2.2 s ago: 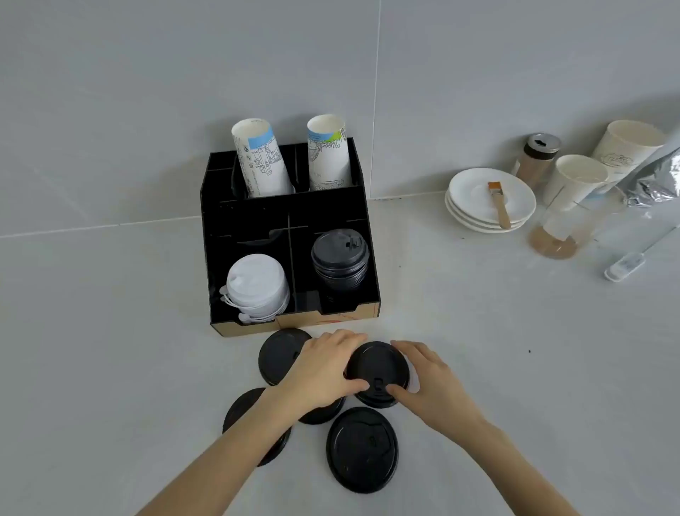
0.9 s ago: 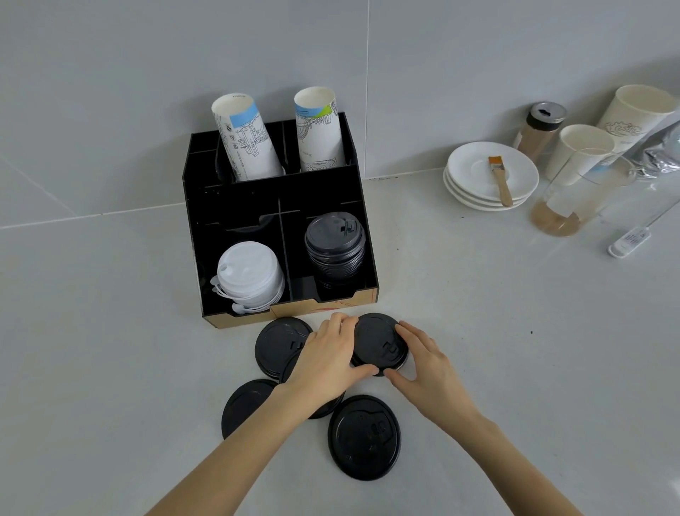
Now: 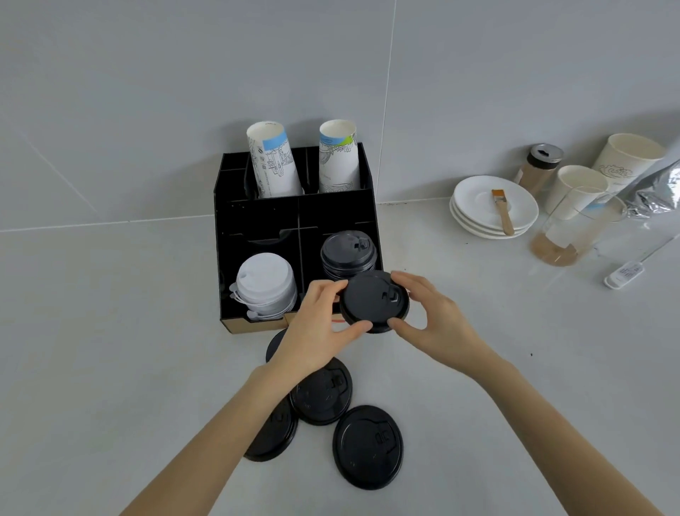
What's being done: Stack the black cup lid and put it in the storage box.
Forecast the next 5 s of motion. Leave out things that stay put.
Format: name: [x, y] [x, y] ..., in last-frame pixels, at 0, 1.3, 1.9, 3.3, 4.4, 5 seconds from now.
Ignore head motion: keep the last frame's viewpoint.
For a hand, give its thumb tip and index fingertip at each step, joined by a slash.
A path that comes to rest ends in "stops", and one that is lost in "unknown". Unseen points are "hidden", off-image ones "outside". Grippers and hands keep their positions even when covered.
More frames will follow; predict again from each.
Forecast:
black cup lid: [374, 301] [346, 247] [348, 251] [347, 253] [347, 253] hidden
black cup lid: [321, 390] [321, 390] [321, 390] [321, 389] [340, 309] [349, 251]
left hand: [369, 319]/[350, 273] [349, 263]/[322, 240] [350, 271]/[324, 242] [317, 420]/[305, 366] [336, 328]/[323, 287] [343, 267]/[331, 235]
right hand: [387, 317]/[386, 270] [359, 262]/[362, 230] [365, 269]/[366, 237] [335, 409]/[330, 355] [352, 326]/[355, 283] [359, 264]/[365, 232]

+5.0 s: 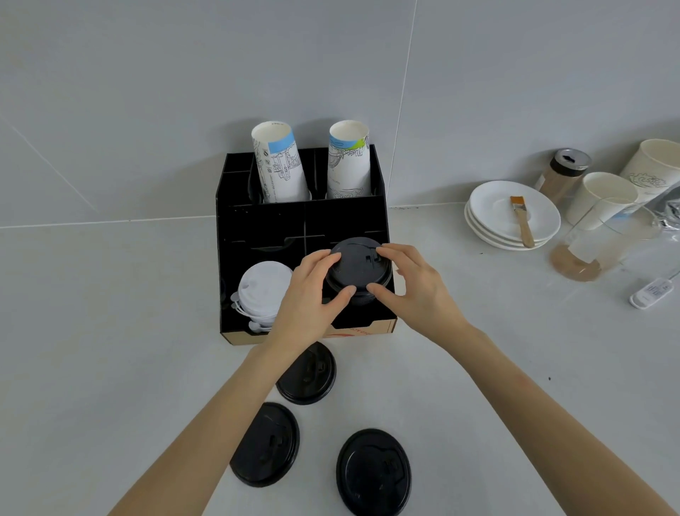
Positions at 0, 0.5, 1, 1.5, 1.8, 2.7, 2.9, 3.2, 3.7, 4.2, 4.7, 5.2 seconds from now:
black cup lid: [305, 372] [305, 372] [305, 372] [305, 372] [305, 372] [304, 372] [305, 372] [310, 370] [330, 338] [352, 281] [357, 258] [359, 258]
left hand: [352, 283]/[339, 248] [353, 277]/[341, 245] [349, 281]/[339, 248] [327, 299]/[320, 267] [302, 338]/[296, 306] [295, 390]/[284, 346] [295, 389]/[284, 347] [299, 389]/[288, 345] [320, 355]/[309, 307] [339, 297]/[328, 255] [347, 276]/[335, 239] [349, 275]/[336, 241]
right hand: [369, 281]/[376, 245] [369, 277]/[377, 244] [369, 284]/[376, 250] [377, 292]/[381, 257] [357, 336]/[357, 302] [321, 387]/[324, 343] [319, 386]/[324, 343] [323, 386]/[328, 340] [349, 354]/[354, 309] [370, 297]/[376, 254] [375, 275]/[380, 237] [373, 274]/[381, 238]

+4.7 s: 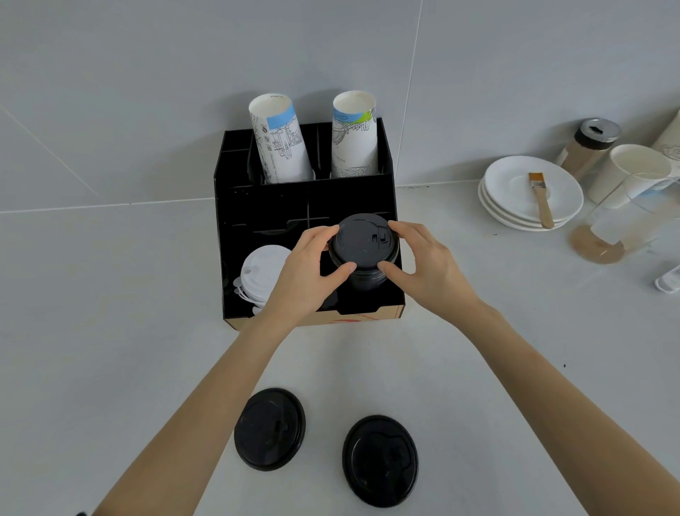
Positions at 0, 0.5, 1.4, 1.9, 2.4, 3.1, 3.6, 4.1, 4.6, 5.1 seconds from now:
black cup lid: [379, 461] [379, 461] [379, 461] [379, 461] [379, 461] [379, 459] [377, 435] [378, 330] [375, 258] [367, 240]
left hand: [353, 261]/[339, 222] [354, 260]/[340, 224] [355, 262]/[340, 224] [342, 314]/[336, 274] [363, 410]/[356, 355] [373, 473]/[370, 411] [377, 462]/[370, 385] [370, 353]/[363, 293] [364, 272]/[357, 228] [356, 254]/[346, 213]
right hand: [382, 259]/[387, 219] [380, 259]/[388, 220] [377, 264]/[385, 225] [383, 314]/[389, 266] [397, 424]/[401, 365] [390, 490]/[384, 420] [387, 461]/[385, 395] [387, 357]/[392, 301] [383, 277]/[392, 231] [372, 258]/[382, 217]

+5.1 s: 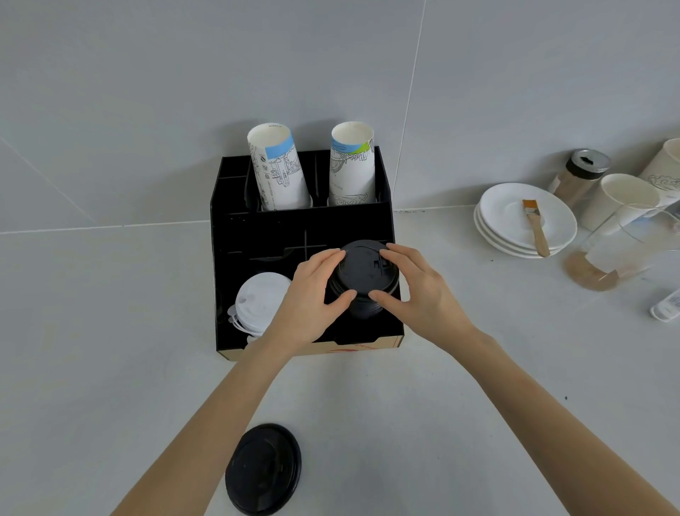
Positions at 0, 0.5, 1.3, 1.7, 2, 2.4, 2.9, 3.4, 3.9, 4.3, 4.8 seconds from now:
black cup lid: [262, 469] [262, 469] [262, 469] [262, 469] [262, 469] [262, 469] [269, 469] [302, 396] [346, 311] [362, 268] [363, 270]
left hand: [354, 285]/[344, 243] [356, 291]/[341, 246] [339, 308]/[325, 262] [286, 364]/[276, 318] [255, 420]/[242, 372] [244, 515]/[238, 426] [264, 504]/[250, 431] [296, 425]/[284, 365] [342, 330]/[324, 281] [361, 286]/[343, 243] [361, 289]/[344, 246]
right hand: [371, 289]/[380, 247] [364, 290]/[378, 246] [360, 302]/[373, 254] [320, 367]/[321, 314] [292, 429]/[290, 373] [275, 493]/[269, 424] [277, 494]/[272, 428] [314, 424]/[313, 365] [366, 327]/[364, 283] [383, 283]/[381, 247] [380, 288]/[381, 252]

